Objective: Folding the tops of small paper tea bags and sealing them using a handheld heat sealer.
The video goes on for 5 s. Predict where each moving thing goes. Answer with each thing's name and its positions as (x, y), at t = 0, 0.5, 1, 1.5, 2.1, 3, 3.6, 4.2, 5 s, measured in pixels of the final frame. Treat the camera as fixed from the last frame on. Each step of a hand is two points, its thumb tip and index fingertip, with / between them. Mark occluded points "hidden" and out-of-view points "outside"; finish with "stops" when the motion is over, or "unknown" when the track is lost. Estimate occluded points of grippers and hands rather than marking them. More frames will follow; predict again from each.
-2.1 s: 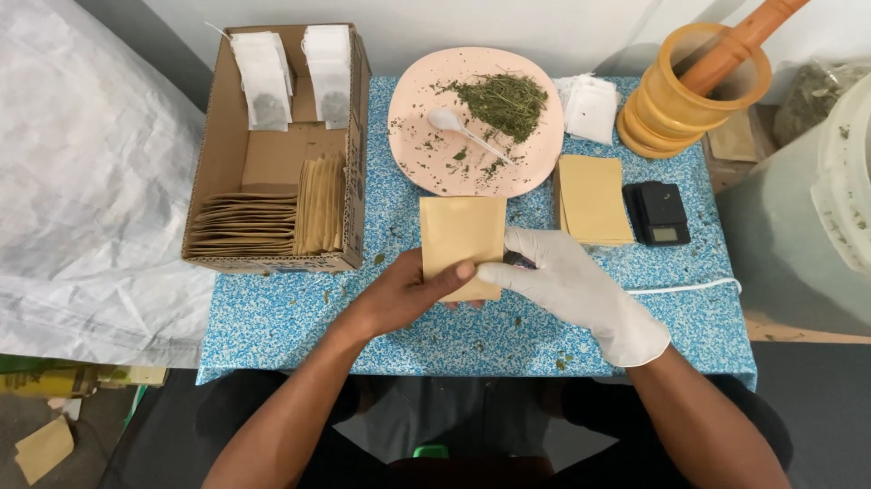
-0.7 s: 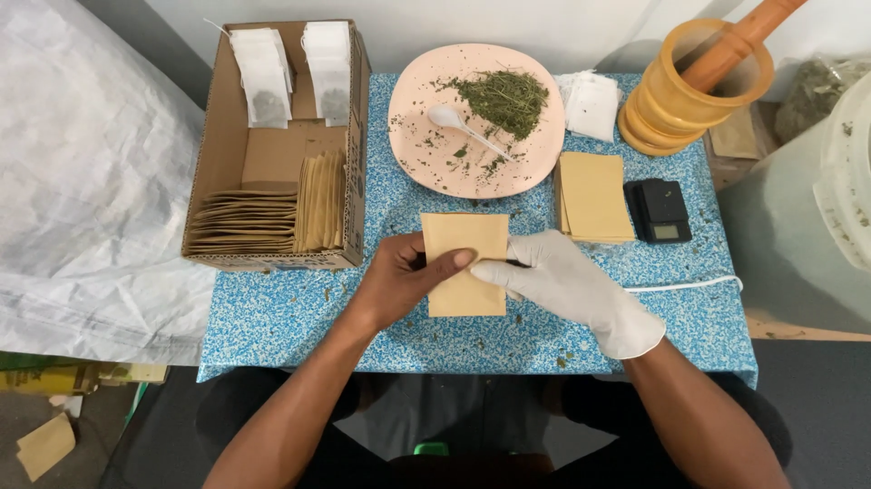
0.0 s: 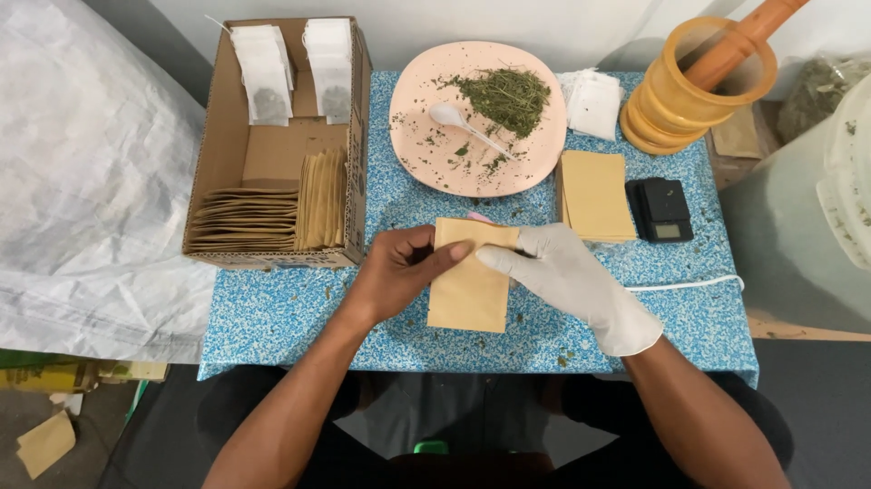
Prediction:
brown paper pouch: (471, 274) (470, 283) (459, 284) (462, 279) (457, 226) (439, 216) (467, 239) (472, 244) (470, 246)
pink handheld heat sealer: (483, 220) (483, 220) (483, 220) (483, 220) (483, 220) (558, 224) (543, 219) (511, 220) (508, 217)
left hand: (453, 247)/(450, 262) (452, 242)/(456, 257) (442, 235)/(452, 225) (435, 224)/(444, 218) (438, 233)/(441, 238) (425, 219)/(435, 212) (452, 239)/(457, 242) (458, 248)/(464, 246) (457, 246)/(463, 246)
right hand: (470, 253)/(482, 285) (478, 250)/(476, 267) (484, 246)/(472, 220) (484, 245)/(470, 217) (518, 219)/(519, 181) (567, 256)/(564, 241) (546, 252)/(531, 208) (524, 249)/(509, 209) (520, 238)/(503, 218)

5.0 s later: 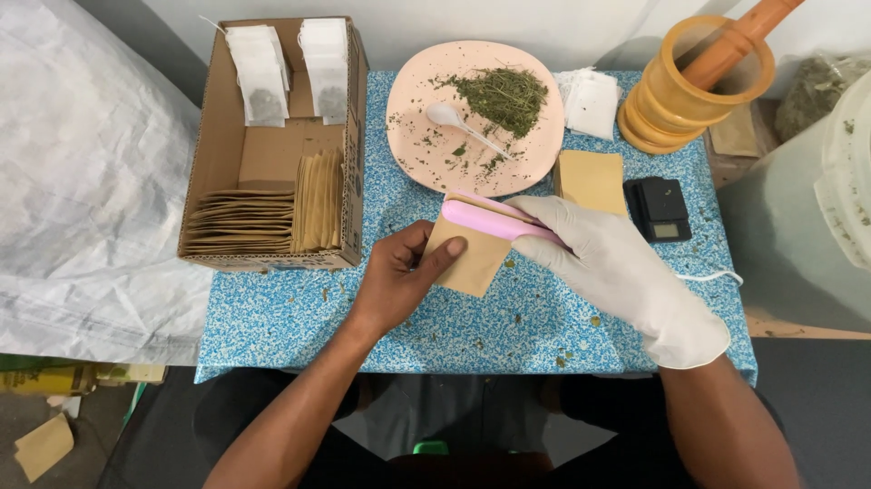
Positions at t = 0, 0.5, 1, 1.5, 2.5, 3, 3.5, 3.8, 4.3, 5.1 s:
brown paper pouch: (468, 246) (465, 262) (461, 268) (463, 264) (469, 265) (470, 275) (470, 276) (470, 274) (470, 263) (472, 262)
pink handheld heat sealer: (504, 220) (489, 235) (487, 240) (486, 240) (485, 249) (485, 255) (482, 256) (482, 252) (487, 242) (494, 240)
left hand: (455, 247)/(461, 246) (448, 244)/(455, 208) (448, 246)/(456, 220) (451, 248)/(457, 217) (454, 265)/(468, 235) (457, 270)/(478, 254) (449, 275)/(493, 264) (448, 273)/(493, 261) (443, 257)/(464, 251) (442, 256)/(453, 241)
right hand: (518, 238)/(500, 218) (504, 253)/(484, 227) (502, 261)/(484, 229) (490, 259)/(494, 245) (483, 260)/(472, 235) (487, 265)/(484, 245) (480, 270)/(480, 249) (480, 267)/(478, 246) (493, 255)/(481, 230) (499, 257)/(484, 226)

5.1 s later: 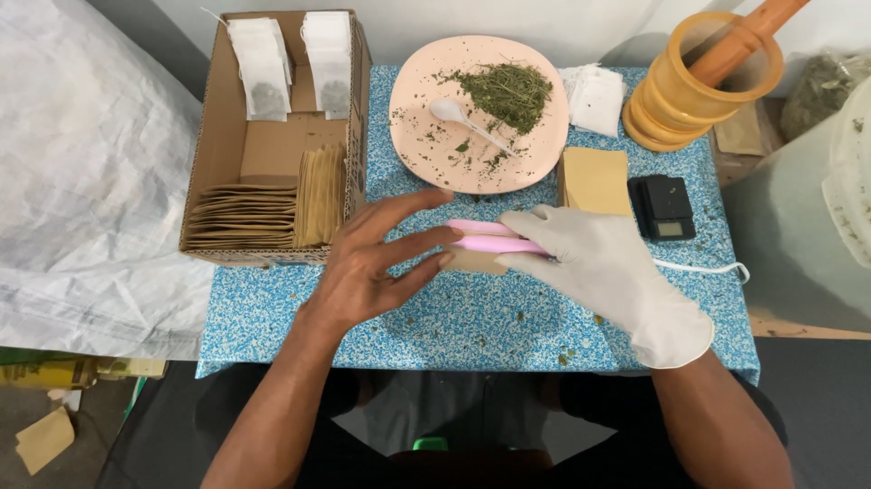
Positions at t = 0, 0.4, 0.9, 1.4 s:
brown paper pouch: (476, 259) (480, 275) stops
pink handheld heat sealer: (499, 238) (488, 250) stops
left hand: (446, 253)/(457, 238) (482, 287)/(501, 270) (475, 277)/(498, 267) (467, 270)/(483, 256)
right hand: (504, 255)/(489, 224) (497, 264)/(483, 235) (487, 264)/(482, 245) (491, 265)/(489, 244)

